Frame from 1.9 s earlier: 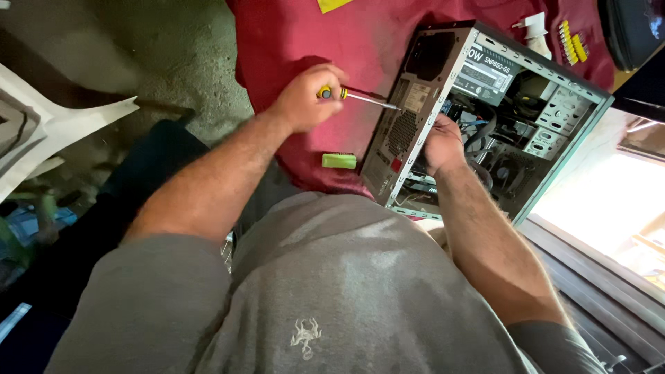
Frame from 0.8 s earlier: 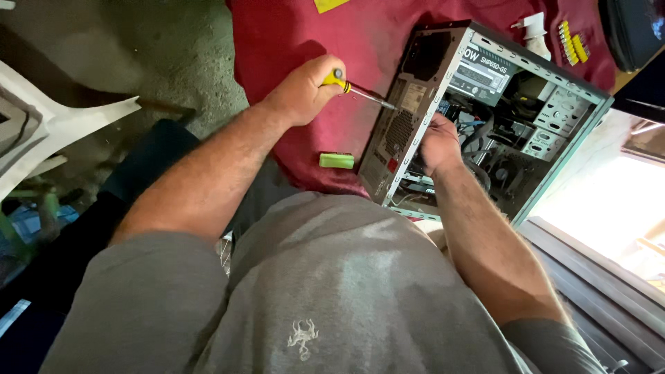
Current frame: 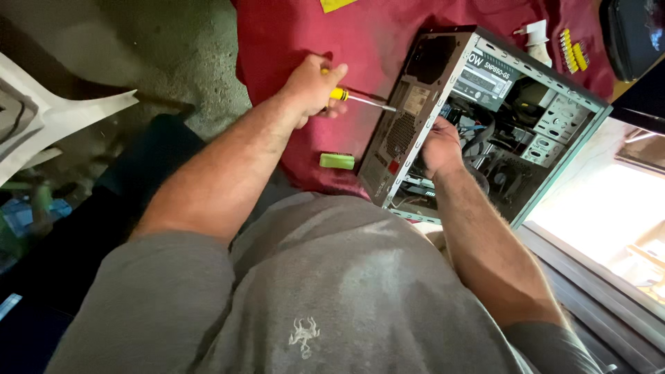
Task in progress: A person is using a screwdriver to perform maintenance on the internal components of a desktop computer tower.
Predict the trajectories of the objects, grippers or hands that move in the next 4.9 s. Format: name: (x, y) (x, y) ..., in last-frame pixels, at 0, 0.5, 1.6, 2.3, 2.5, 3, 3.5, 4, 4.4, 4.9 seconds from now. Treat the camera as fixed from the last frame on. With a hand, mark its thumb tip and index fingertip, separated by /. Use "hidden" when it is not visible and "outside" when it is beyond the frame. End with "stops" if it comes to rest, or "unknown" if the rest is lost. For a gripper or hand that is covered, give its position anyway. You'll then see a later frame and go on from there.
yellow T-handle screwdriver: (348, 96) (352, 93) (372, 70) (307, 84) (292, 92) (310, 122) (326, 121) (308, 95) stops
left hand: (344, 68)/(332, 68) (356, 79)/(335, 78) (367, 64)/(368, 4) (303, 70)/(303, 61) (281, 79)/(280, 74) (306, 98)/(306, 109) (321, 87)/(320, 80) (357, 92)/(354, 94) (391, 160)/(394, 154) (446, 267)/(442, 244)
right hand: (412, 124)/(410, 115) (411, 124)/(408, 114) (410, 124)/(407, 113) (413, 127)/(410, 114) (417, 140)/(414, 125) (431, 202)/(432, 182) (441, 240)/(444, 224) (437, 250)/(439, 235) (442, 254)/(445, 236) (452, 279)/(461, 274)

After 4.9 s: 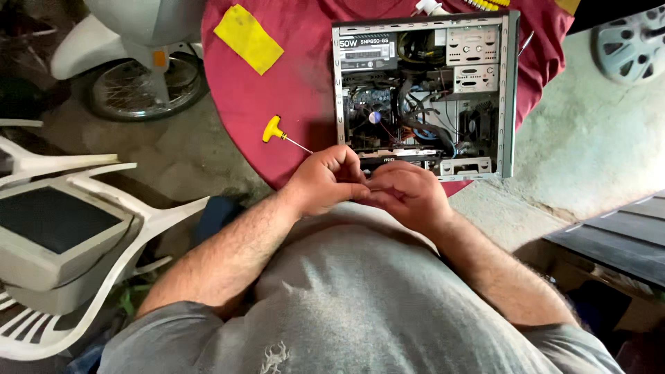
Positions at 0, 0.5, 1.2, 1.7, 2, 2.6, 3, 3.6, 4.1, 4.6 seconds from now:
left hand: (368, 191)/(357, 172) (355, 190)/(354, 184) (331, 113)/(333, 110) (334, 110)/(336, 106) stops
right hand: (363, 191)/(367, 183) (351, 190)/(357, 186) (328, 134)/(344, 109) (339, 139)/(348, 112) (336, 140)/(343, 112) (337, 138)/(345, 109) (340, 141)/(349, 110) (341, 140)/(345, 111) (344, 133)/(346, 111) (343, 132)/(345, 110)

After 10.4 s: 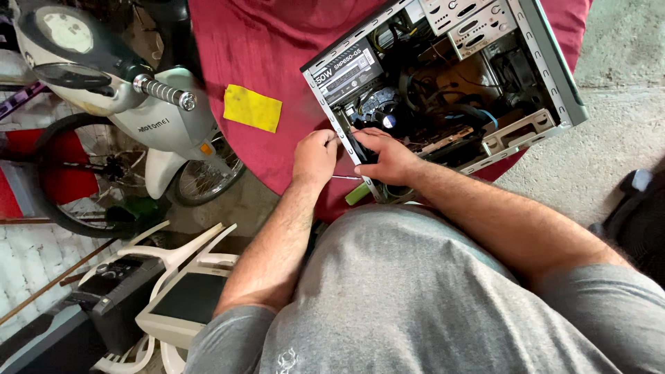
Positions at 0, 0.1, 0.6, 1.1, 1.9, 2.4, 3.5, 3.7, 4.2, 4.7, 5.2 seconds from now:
right hand: (355, 173)/(352, 135) (354, 172)/(352, 134) (353, 171)/(353, 136) (355, 171)/(352, 135) (355, 151)/(348, 123) (355, 152)/(347, 127) (358, 155)/(351, 128) (358, 157)/(351, 131) stops

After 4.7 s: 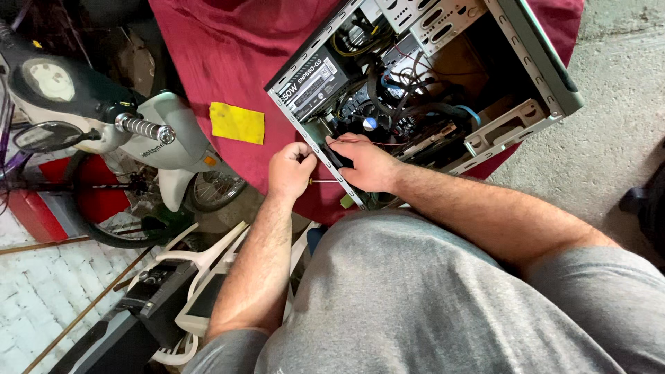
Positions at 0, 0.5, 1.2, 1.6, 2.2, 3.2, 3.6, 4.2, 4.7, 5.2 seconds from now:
yellow T-handle screwdriver: (314, 181) (314, 181) (314, 181) (311, 182) (275, 198) (281, 184) (282, 182) (283, 185) (285, 185) (294, 186)
left hand: (314, 158)/(313, 153) (316, 155)/(317, 153) (316, 162)/(314, 155) (304, 174)/(294, 173) (262, 196)/(266, 190) (274, 189)/(267, 178) (275, 187)/(269, 176) (273, 188)/(269, 177) (275, 189)/(271, 178) (282, 189)/(283, 179)

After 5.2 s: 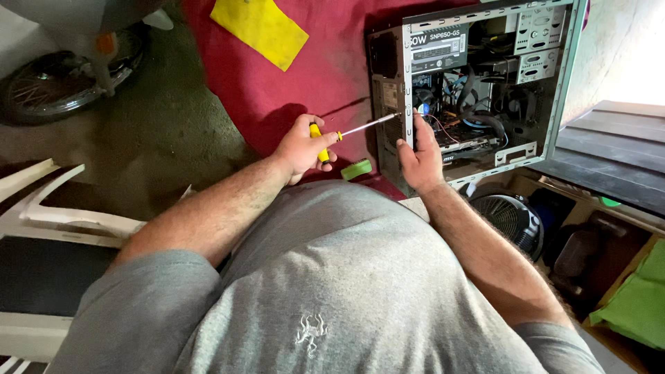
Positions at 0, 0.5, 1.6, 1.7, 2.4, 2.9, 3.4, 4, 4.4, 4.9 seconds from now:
yellow T-handle screwdriver: (339, 136) (338, 128) (336, 118) (336, 120) (336, 126) (338, 131) (337, 123) (338, 122) (337, 132) (339, 125)
left hand: (336, 135)/(322, 123) (341, 136)/(328, 122) (330, 110)/(304, 94) (323, 102)/(317, 99) (336, 135)/(329, 111) (324, 137)/(334, 105) (333, 99)/(319, 94) (332, 121)/(336, 108) (331, 128)/(320, 111) (349, 132)/(336, 103)

